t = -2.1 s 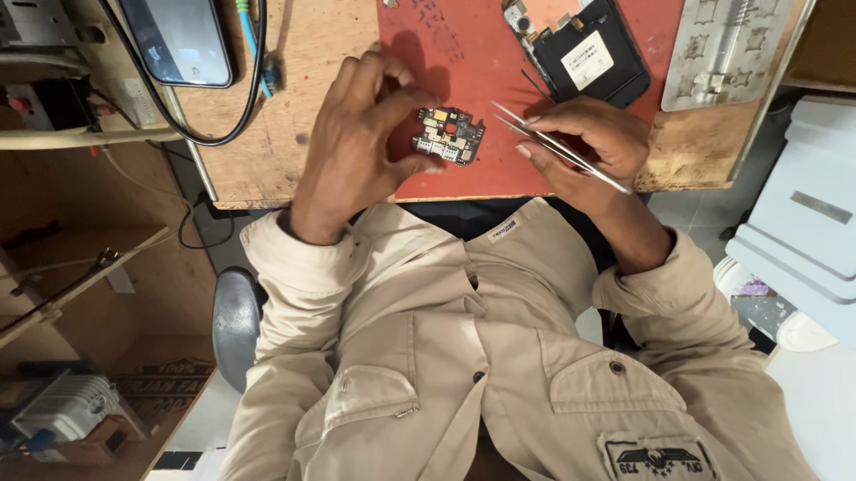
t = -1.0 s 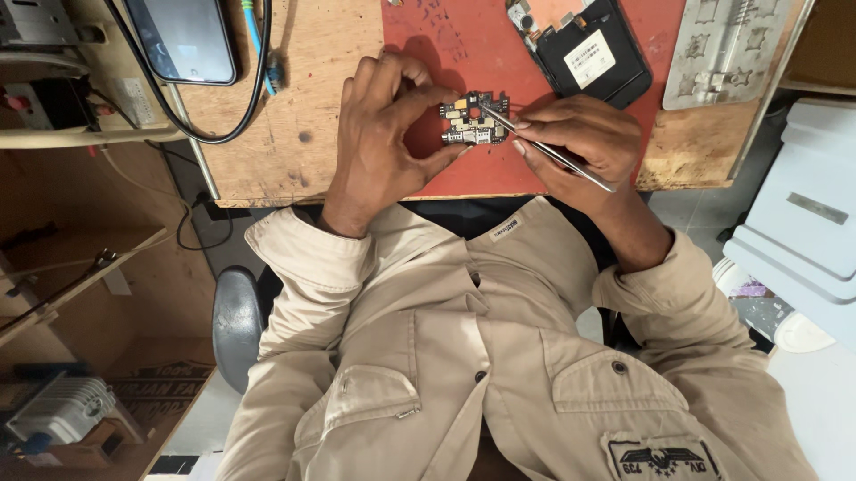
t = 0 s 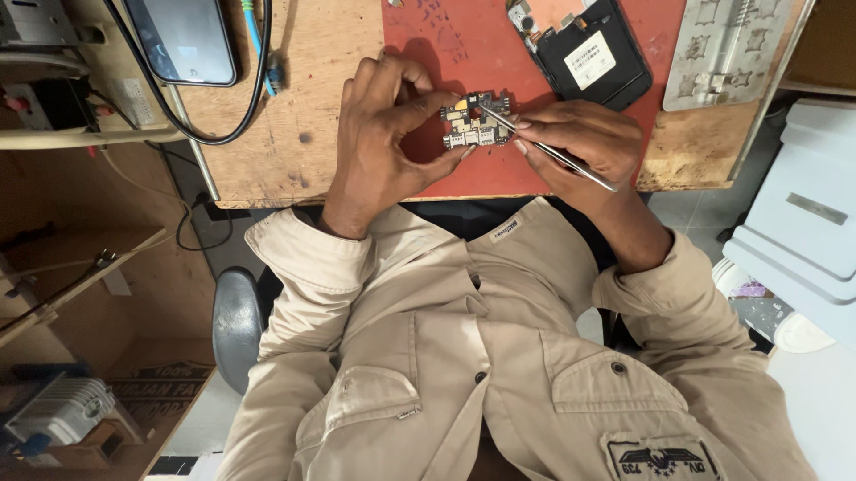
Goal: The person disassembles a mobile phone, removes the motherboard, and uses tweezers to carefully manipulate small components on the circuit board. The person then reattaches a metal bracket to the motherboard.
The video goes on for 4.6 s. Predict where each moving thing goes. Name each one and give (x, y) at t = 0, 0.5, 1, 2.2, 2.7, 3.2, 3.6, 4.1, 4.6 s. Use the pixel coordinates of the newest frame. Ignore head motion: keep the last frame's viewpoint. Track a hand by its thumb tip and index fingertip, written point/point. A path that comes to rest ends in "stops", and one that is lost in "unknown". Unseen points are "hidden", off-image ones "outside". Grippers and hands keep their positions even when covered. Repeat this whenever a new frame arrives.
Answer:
small phone motherboard: (475, 120) (475, 120) (475, 119) (474, 127) (465, 116) (445, 95) (445, 91) (452, 94) (456, 93)
metal tweezers: (548, 148) (548, 148) (546, 151) (546, 151) (621, 121) (580, 99) (573, 122) (540, 153) (539, 159)
left hand: (462, 155)/(455, 99) (461, 154)/(458, 97) (462, 152)/(457, 98) (457, 160)/(459, 104) (451, 147)/(440, 102) (425, 114)/(410, 110) (423, 126)/(425, 111) (466, 137)/(433, 80) (459, 136)/(439, 76)
right hand: (517, 135)/(522, 123) (517, 136)/(521, 124) (514, 135)/(520, 126) (514, 136)/(522, 125) (593, 99)/(608, 85) (571, 94)/(568, 72) (568, 116)/(563, 96) (520, 144)/(530, 135) (516, 151)/(522, 141)

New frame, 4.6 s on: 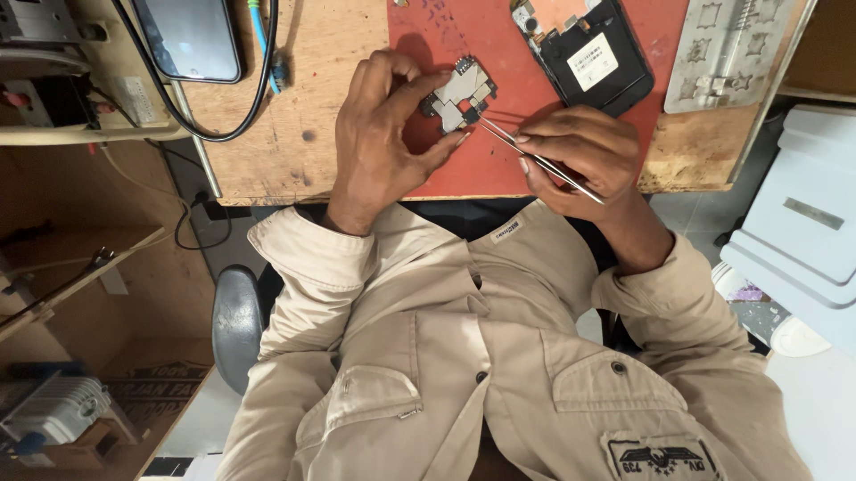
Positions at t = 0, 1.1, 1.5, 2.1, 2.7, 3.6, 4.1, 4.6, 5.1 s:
left hand: (462, 137)/(444, 77) (456, 132)/(447, 77) (455, 133)/(447, 75) (452, 134)/(453, 75) (452, 135)/(453, 76) (450, 136)/(454, 76) (450, 136)/(455, 77) (448, 147)/(464, 124) (457, 135)/(452, 128)
right hand: (520, 152)/(525, 141) (521, 149)/(522, 148) (511, 147)/(517, 147) (520, 153)/(522, 141) (511, 155)/(514, 145) (518, 154)/(524, 140) (507, 157)/(509, 146) (524, 153)/(522, 146) (530, 142)/(524, 128)

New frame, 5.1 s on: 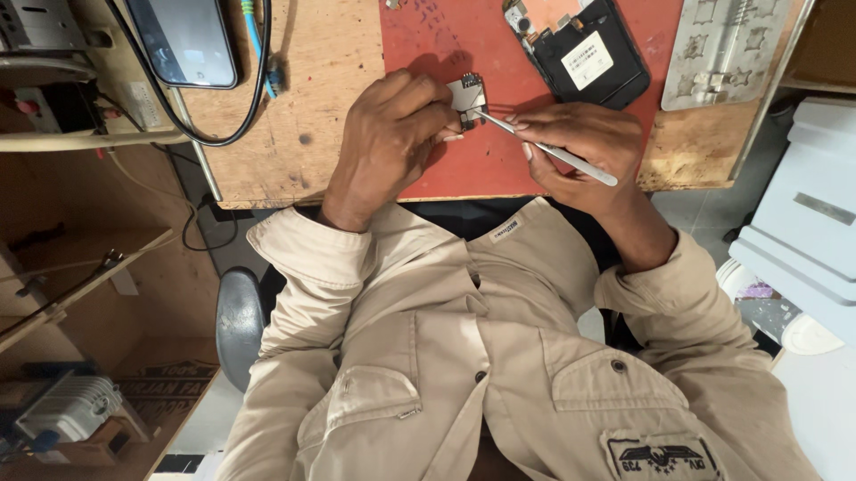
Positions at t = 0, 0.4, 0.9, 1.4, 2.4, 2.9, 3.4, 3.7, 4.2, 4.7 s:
small phone motherboard: (463, 102) (460, 106) (458, 106) (460, 106) (455, 108) (460, 121) (461, 123) (463, 122) (467, 124) (463, 91)
metal tweezers: (546, 146) (549, 149) (553, 154) (560, 148) (581, 145) (587, 164) (582, 164) (582, 162) (587, 145) (587, 147)
left hand: (455, 134)/(449, 127) (436, 110)/(430, 112) (443, 51)/(453, 4) (460, 148)/(448, 85) (456, 135)/(439, 88) (466, 130)/(438, 104) (466, 130)/(442, 108) (466, 129)/(446, 111) (465, 129)/(457, 108) (460, 128)/(456, 65)
right hand: (527, 140)/(521, 126) (529, 142)/(526, 129) (525, 147)/(526, 138) (535, 137)/(537, 128) (558, 137)/(557, 125) (554, 158)/(570, 145) (548, 155)/(563, 146) (547, 153)/(563, 144) (560, 143)/(562, 137) (556, 137)/(569, 123)

